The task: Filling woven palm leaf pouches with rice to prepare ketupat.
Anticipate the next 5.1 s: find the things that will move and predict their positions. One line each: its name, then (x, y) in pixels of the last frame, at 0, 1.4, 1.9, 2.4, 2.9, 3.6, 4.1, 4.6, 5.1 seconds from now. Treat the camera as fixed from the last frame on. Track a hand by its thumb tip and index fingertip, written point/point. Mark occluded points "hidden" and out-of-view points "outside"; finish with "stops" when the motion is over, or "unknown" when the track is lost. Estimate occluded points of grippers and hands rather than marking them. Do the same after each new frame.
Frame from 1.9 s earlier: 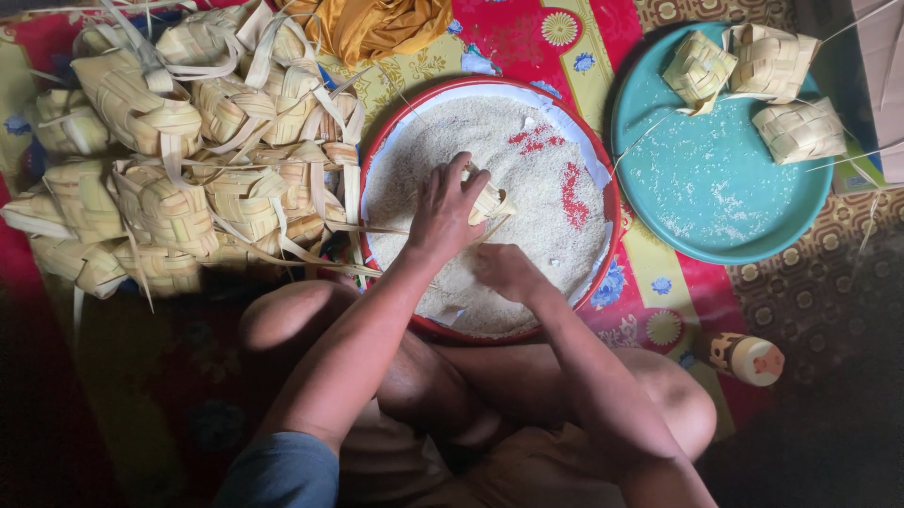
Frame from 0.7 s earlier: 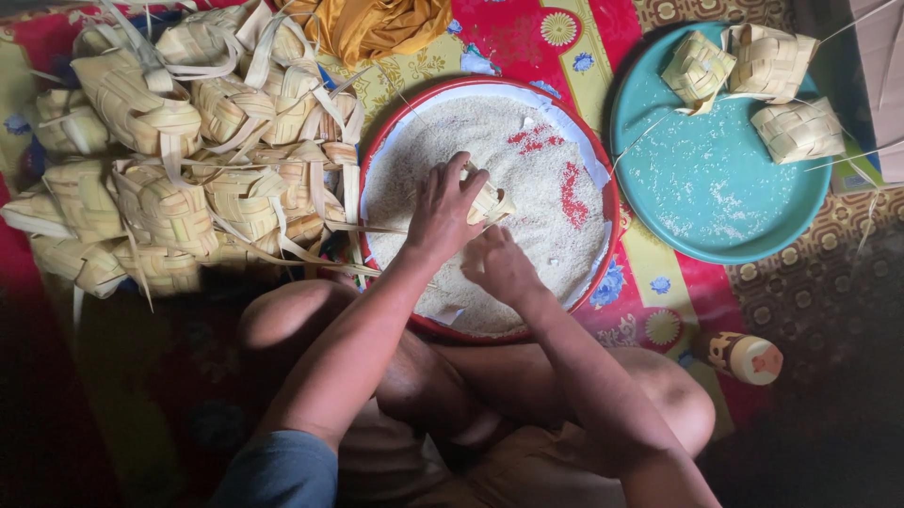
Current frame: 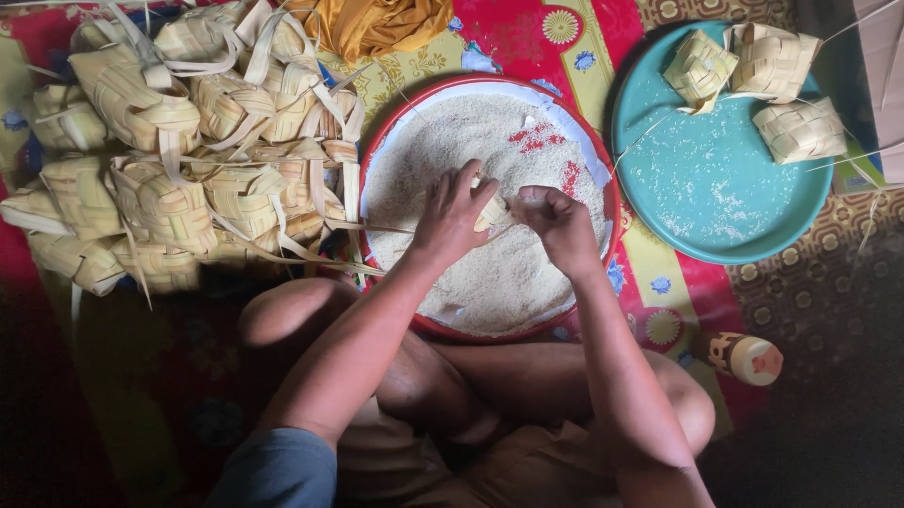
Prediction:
right hand: (511, 212)/(513, 194) (510, 212)/(514, 191) (479, 307)/(500, 273) (503, 242)/(496, 230) (537, 218)/(532, 198) (477, 275)/(474, 265) (516, 209)/(516, 195) (492, 289)/(517, 274) (482, 270)/(473, 263)

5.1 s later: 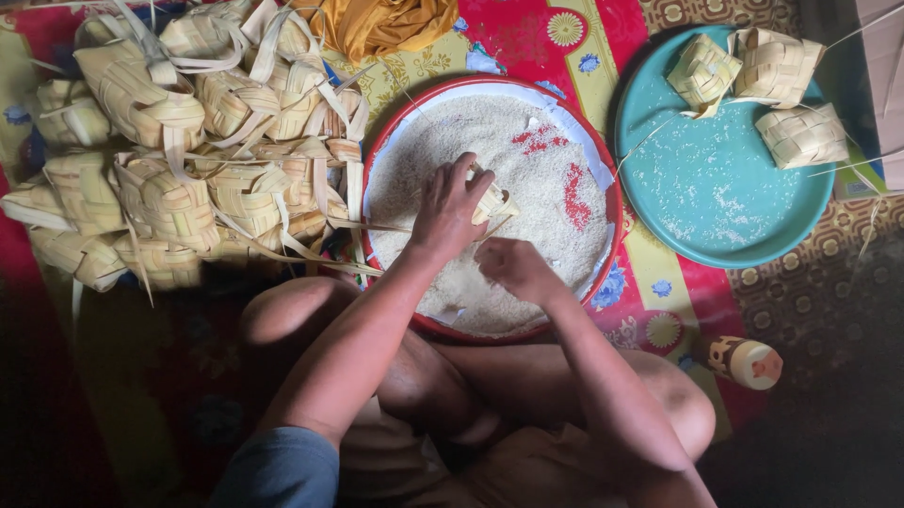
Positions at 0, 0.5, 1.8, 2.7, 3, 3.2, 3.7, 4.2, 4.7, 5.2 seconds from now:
right hand: (483, 271)/(474, 263) (519, 214)/(519, 196) (512, 218)/(513, 193) (474, 280)/(468, 268) (513, 239)/(506, 228) (513, 218)/(515, 199) (490, 308)/(504, 271) (512, 237)/(504, 223) (532, 217)/(536, 201) (463, 285)/(452, 268)

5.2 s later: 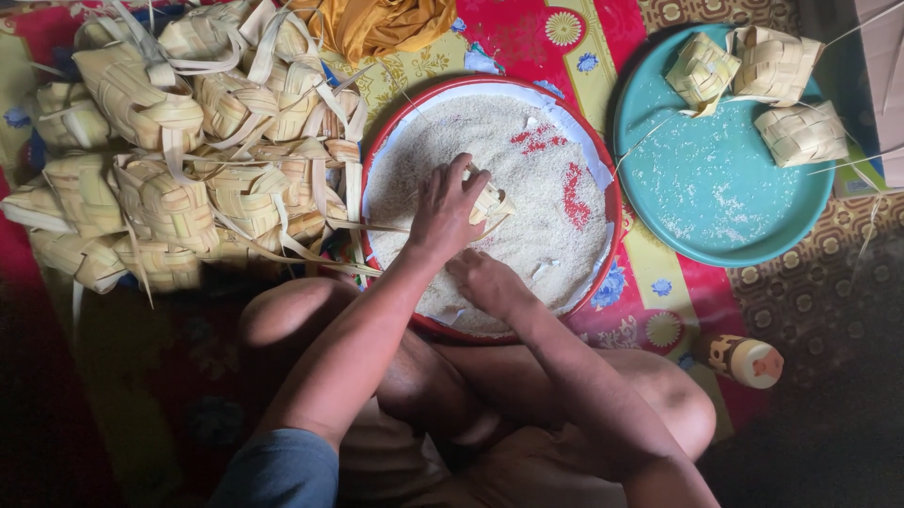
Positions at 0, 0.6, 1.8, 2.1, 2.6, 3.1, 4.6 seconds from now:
right hand: (462, 286)/(451, 269) (519, 209)/(518, 194) (513, 207)/(514, 192) (527, 229)/(533, 200) (478, 288)/(470, 281) (524, 208)/(525, 198) (518, 214)/(518, 195)

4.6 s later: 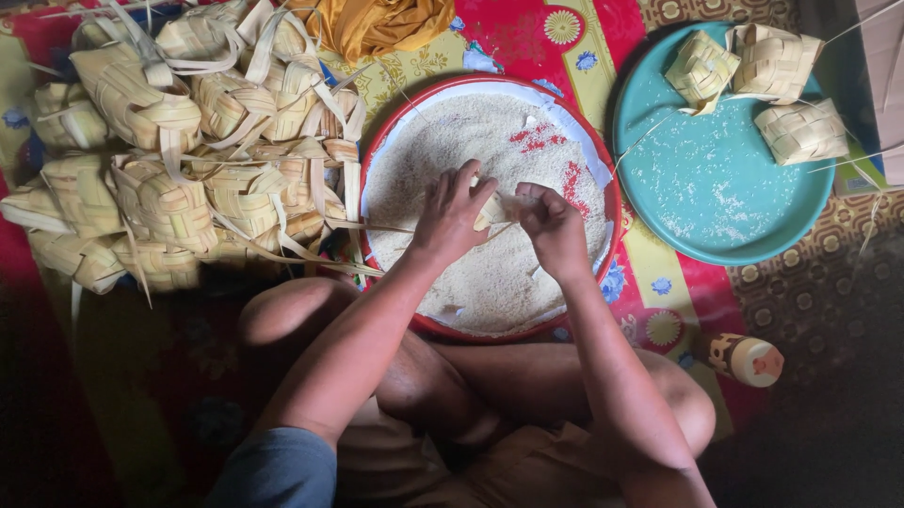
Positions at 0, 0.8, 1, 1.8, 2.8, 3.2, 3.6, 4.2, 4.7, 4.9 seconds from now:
right hand: (518, 212)/(518, 194) (452, 290)/(445, 260) (470, 288)/(463, 272) (518, 219)/(525, 202) (510, 212)/(510, 204) (517, 229)/(527, 202) (466, 282)/(464, 268) (514, 210)/(512, 205) (490, 274)/(519, 255) (454, 290)/(467, 265)

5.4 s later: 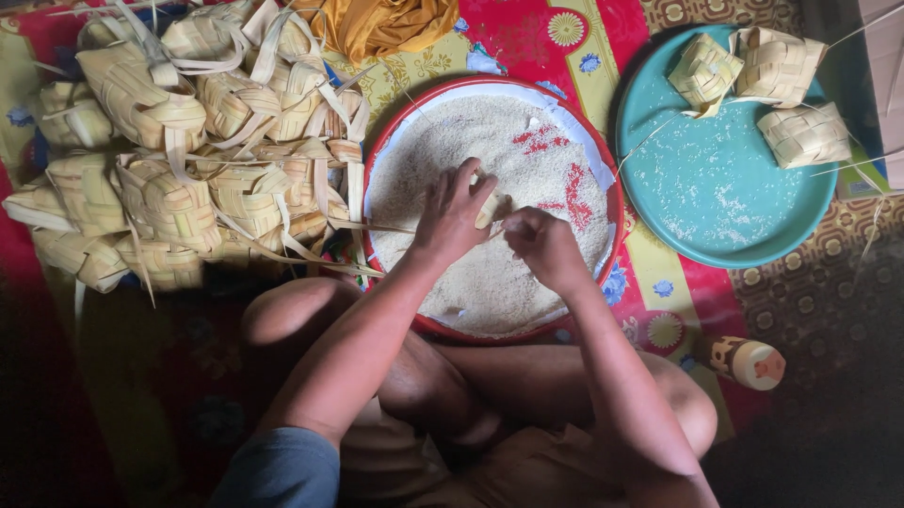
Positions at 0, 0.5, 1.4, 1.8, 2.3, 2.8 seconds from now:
right hand: (511, 236)/(503, 223) (517, 234)/(533, 206) (496, 235)/(496, 223) (525, 216)/(526, 197) (463, 296)/(467, 279) (513, 222)/(506, 209)

